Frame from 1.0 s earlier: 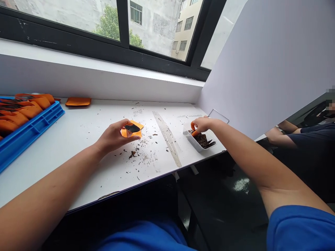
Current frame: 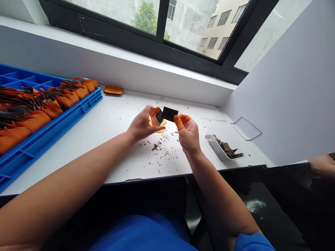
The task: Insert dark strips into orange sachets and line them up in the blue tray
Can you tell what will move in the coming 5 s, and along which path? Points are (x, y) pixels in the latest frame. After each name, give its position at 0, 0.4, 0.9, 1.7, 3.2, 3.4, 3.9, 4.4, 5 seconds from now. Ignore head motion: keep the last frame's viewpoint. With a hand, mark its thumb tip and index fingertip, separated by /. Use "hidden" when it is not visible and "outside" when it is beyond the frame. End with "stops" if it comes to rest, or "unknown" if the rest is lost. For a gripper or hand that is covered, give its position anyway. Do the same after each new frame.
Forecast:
orange sachet: (156, 117) (156, 118) (159, 122) (156, 117) (158, 121) (158, 120) (158, 120) (160, 120) (160, 126)
dark strip: (170, 114) (167, 118) (165, 122) (165, 116) (168, 112) (167, 114) (166, 116) hidden hidden
left hand: (164, 128)/(156, 114) (164, 127)/(156, 114) (162, 129)/(160, 117) (164, 126)/(153, 115) (156, 113)/(153, 119) (156, 112)/(154, 118) (156, 112)/(153, 118) (157, 111)/(153, 118) (163, 122)/(161, 122)
right hand: (175, 115)/(176, 118) (172, 118)/(172, 122) (167, 120)/(169, 123) (163, 118)/(167, 120) (169, 114)/(171, 117) (166, 116)/(170, 120) (170, 116)/(168, 114) (162, 123)/(162, 116) (163, 123)/(162, 121)

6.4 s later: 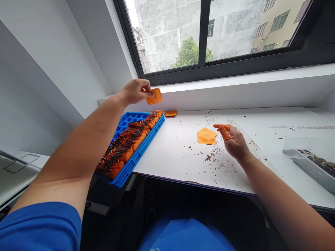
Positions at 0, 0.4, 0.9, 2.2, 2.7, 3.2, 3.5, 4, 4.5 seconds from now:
orange sachet: (154, 96) (136, 112) (138, 121) hidden hidden hidden hidden hidden hidden
orange sachet: (207, 136) (207, 136) (207, 136) (207, 136) (207, 136) (207, 136) (207, 136) (210, 133) (209, 121)
left hand: (152, 96)/(149, 95) (134, 113)/(138, 105) (135, 124)/(139, 123) (149, 115)/(145, 123) unknown
right hand: (220, 126)/(214, 126) (214, 131)/(211, 130) (209, 136)/(208, 134) (208, 140)/(207, 138) (210, 138)/(207, 137) (211, 138)/(207, 137) (214, 134)/(213, 131) (219, 132)/(218, 129) (215, 128)/(217, 125)

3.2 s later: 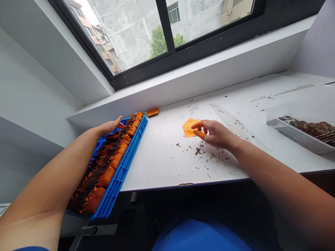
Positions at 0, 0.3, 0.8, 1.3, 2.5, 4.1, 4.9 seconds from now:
orange sachet: (191, 128) (191, 128) (192, 126) (187, 114) (191, 117) (192, 123) (193, 121)
left hand: (126, 115)/(124, 126) (153, 112)/(148, 110) (193, 134)/(187, 125) (182, 117)/(180, 118) (193, 125)/(180, 112) (190, 123)/(197, 119) (191, 125)/(193, 112)
right hand: (196, 131)/(192, 130) (198, 126)/(197, 123) (203, 122)/(201, 119) (197, 119)/(199, 115) (194, 122)/(201, 123) (191, 132)/(204, 130) (195, 129)/(195, 131)

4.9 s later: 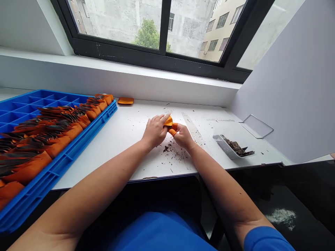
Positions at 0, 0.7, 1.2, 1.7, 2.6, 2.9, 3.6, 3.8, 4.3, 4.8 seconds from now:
orange sachet: (169, 122) (166, 126) (169, 126) (169, 131) (170, 132) (168, 132) (167, 132) (167, 132) (167, 132) (163, 127)
left hand: (166, 126)/(170, 114) (162, 128)/(166, 113) (172, 138)/(171, 118) unknown
right hand: (169, 130)/(168, 131) (168, 131)/(168, 133) (173, 126)/(174, 129) (171, 133)/(174, 133) (172, 134)/(174, 133) (171, 130)/(173, 133) (170, 134)/(176, 134) (170, 134)/(176, 134) (168, 133)/(175, 134) (169, 127)/(171, 125)

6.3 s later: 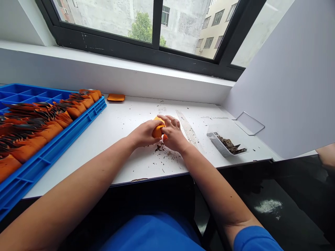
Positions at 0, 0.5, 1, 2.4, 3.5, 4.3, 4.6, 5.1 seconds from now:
orange sachet: (158, 130) (159, 131) (153, 125) (154, 126) (157, 129) (158, 133) (158, 131) (159, 129)
dark strip: hidden hidden hidden (230, 133) (163, 127) (159, 131) hidden hidden
left hand: (161, 138)/(163, 131) (161, 137)/(163, 133) (159, 131)/(158, 126) (162, 134)/(157, 130) (163, 141)/(164, 132) (157, 142)/(165, 133) (157, 142)/(166, 132) (165, 135)/(166, 129)
right hand: (166, 137)/(159, 136) (165, 135)/(160, 136) (175, 125)/(170, 121) (229, 133)/(234, 129) (169, 128)/(171, 126) (164, 139)/(156, 136) (161, 135)/(157, 133) (166, 132)/(165, 132)

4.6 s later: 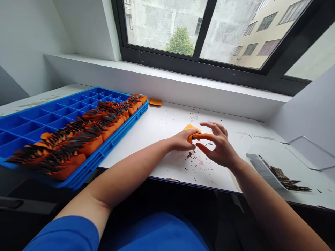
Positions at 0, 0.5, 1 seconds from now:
orange sachet: (194, 137) (195, 135) (176, 97)
left hand: (191, 147)/(201, 140) (201, 142)/(202, 137) (172, 92)/(172, 93)
right hand: (198, 142)/(195, 139) (202, 140)/(200, 139) (205, 136)/(203, 133)

